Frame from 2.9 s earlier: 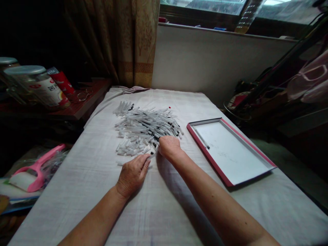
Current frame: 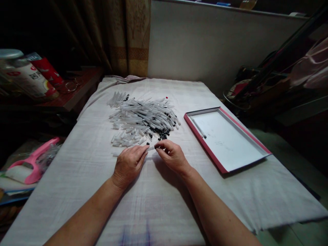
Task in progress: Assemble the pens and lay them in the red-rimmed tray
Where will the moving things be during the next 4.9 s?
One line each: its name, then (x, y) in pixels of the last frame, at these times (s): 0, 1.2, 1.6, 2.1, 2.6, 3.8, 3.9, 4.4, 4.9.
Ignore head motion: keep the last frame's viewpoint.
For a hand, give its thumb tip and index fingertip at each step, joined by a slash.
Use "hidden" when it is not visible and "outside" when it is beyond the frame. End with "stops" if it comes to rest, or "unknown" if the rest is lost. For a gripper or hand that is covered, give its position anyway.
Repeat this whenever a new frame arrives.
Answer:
translucent pen barrel: (150, 149) (150, 151) (151, 151) (150, 151) (151, 151) (151, 152) (151, 152) (147, 140) (135, 146)
small black pen tip: (155, 147) (155, 148) (155, 151) (155, 151) (155, 150) (155, 152) (155, 152) (162, 144) (152, 150)
left hand: (147, 153)/(149, 148) (148, 155)/(150, 149) (149, 157)/(151, 151) (147, 155)/(150, 149) (148, 156)/(151, 150) (148, 157)/(152, 152) (148, 157)/(151, 152) (145, 149)/(143, 146) (133, 140)/(136, 144)
right hand: (158, 148)/(154, 149) (157, 151)/(153, 150) (157, 150)/(152, 150) (157, 152)/(155, 152) (157, 151)/(156, 155) (156, 154)/(154, 154) (156, 153)/(156, 156) (163, 143)/(162, 150) (152, 146)/(153, 158)

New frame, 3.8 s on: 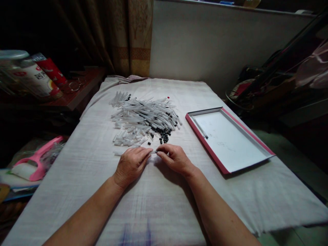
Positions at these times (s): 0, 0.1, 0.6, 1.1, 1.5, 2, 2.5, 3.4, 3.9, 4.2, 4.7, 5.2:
translucent pen barrel: (152, 152) (153, 152) (149, 140) (136, 146) (122, 134) (142, 144) (157, 149) (159, 149) (196, 128) (209, 126) (200, 127) (201, 126)
small black pen tip: (156, 152) (157, 152) (163, 144) (153, 150) hidden hidden hidden hidden hidden hidden hidden hidden
translucent pen cap: hidden hidden hidden hidden hidden (162, 133) (163, 145) (161, 151) (207, 113) (203, 116) (194, 118) hidden
left hand: (150, 156)/(153, 151) (149, 156)/(153, 151) (146, 149)/(145, 146) (134, 139)/(138, 143) (128, 136)/(131, 144) (145, 148)/(147, 145) (152, 157)/(156, 152) (153, 157)/(156, 159) (153, 156)/(155, 151) (153, 155)/(156, 153) stops
right hand: (158, 153)/(156, 153) (157, 152)/(157, 156) (165, 142)/(163, 150) (154, 145)/(154, 158) (144, 141)/(143, 142) (160, 134)/(160, 134) (162, 147)/(163, 146) (160, 150)/(159, 150) (203, 114)/(198, 117) (205, 117)/(204, 116) (195, 118)/(194, 119) (183, 118)/(182, 118)

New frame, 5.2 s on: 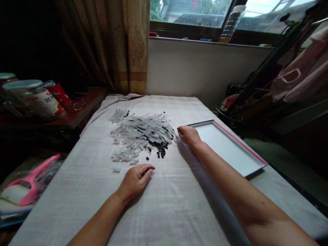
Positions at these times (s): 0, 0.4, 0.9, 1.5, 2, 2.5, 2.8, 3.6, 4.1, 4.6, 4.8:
translucent pen barrel: hidden (176, 129) (154, 160) (152, 160) (150, 160) (151, 161) (151, 160) (138, 155) (145, 160) (150, 162) (150, 162)
thin pen refill: hidden hidden hidden (164, 143) (178, 139) (173, 148) (166, 150) hidden hidden hidden hidden
small black pen tip: hidden hidden hidden hidden hidden hidden hidden (148, 157) (158, 153) (157, 159) (157, 160)
left hand: (151, 170)/(154, 170) (151, 171)/(155, 170) (150, 170)/(154, 161) (147, 167)/(149, 162) (145, 167)/(147, 162) (145, 166)/(147, 162) (146, 167)/(147, 162) (135, 159)/(137, 155) (141, 164)/(143, 159) (146, 167)/(148, 162) (146, 168)/(148, 163)
right hand: (179, 131)/(178, 131) (178, 134)/(178, 132) (161, 160)/(156, 160) (166, 145)/(167, 145) (181, 140)/(178, 138) (185, 139)/(184, 141) (178, 142)/(176, 144) (148, 160)/(148, 158) (160, 157)/(157, 154) (157, 162)/(155, 159) (159, 163)/(156, 163)

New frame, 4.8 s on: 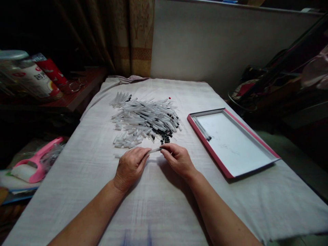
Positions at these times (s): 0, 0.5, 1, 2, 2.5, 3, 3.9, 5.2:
translucent pen barrel: (153, 150) (154, 152) (154, 152) (154, 151) (138, 144) (132, 138) (156, 150) (157, 156)
left hand: (149, 156)/(151, 151) (148, 157)/(152, 152) (148, 156)/(152, 152) (147, 155)/(150, 150) (136, 143)/(137, 141) (134, 141)/(137, 145) (151, 158)/(155, 152) (154, 160)/(158, 158)
right hand: (162, 151)/(159, 151) (163, 153)/(162, 155) (163, 154)/(161, 152) (161, 150)/(162, 154) (154, 148)/(156, 153) (154, 133)/(153, 134) (166, 146)/(168, 142) (161, 155)/(160, 153)

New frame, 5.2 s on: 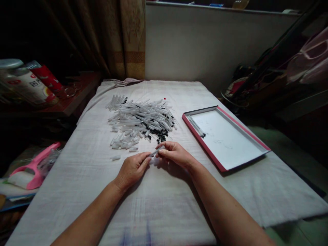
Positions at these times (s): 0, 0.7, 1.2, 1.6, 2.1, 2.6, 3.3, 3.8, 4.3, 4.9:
translucent pen barrel: (153, 154) (207, 127) (198, 126) stops
translucent pen cap: (159, 150) (202, 116) (192, 119) hidden hidden hidden hidden hidden hidden hidden
translucent pen barrel: hidden hidden hidden hidden hidden (154, 127) (153, 148) (145, 149) stops
thin pen refill: hidden hidden hidden hidden hidden hidden hidden (152, 123) (163, 120) (171, 137)
left hand: (150, 159)/(154, 157) (149, 158)/(152, 153) (149, 158)/(153, 155) (149, 159)/(153, 155) (149, 159)/(153, 156) (149, 158)/(153, 156) (148, 158)/(152, 151) (143, 154)/(144, 150) stops
right hand: (156, 153)/(155, 152) (202, 117)/(201, 119) (199, 130)/(198, 124) (202, 136)/(198, 131) (201, 131)/(198, 126) (156, 131)/(157, 129) (162, 148)/(160, 150) (152, 127)/(153, 126) (167, 124)/(165, 124) (184, 130)/(183, 131)

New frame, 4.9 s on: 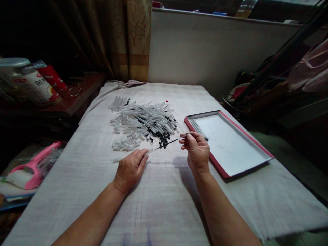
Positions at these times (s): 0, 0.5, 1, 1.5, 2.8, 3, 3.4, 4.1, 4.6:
thin pen refill: (175, 140) (168, 143) (166, 145) (159, 148) hidden hidden hidden hidden hidden
small black pen tip: hidden hidden hidden hidden (162, 143) (165, 143) (166, 145) (161, 147) (159, 150)
right hand: (188, 134)/(187, 134) (182, 135)/(182, 136) (184, 136)/(182, 137) (170, 142)/(168, 143) (162, 147)/(162, 146) (164, 144)/(162, 144) (169, 148)/(167, 143) (161, 149)/(162, 146) (158, 153)/(158, 151)

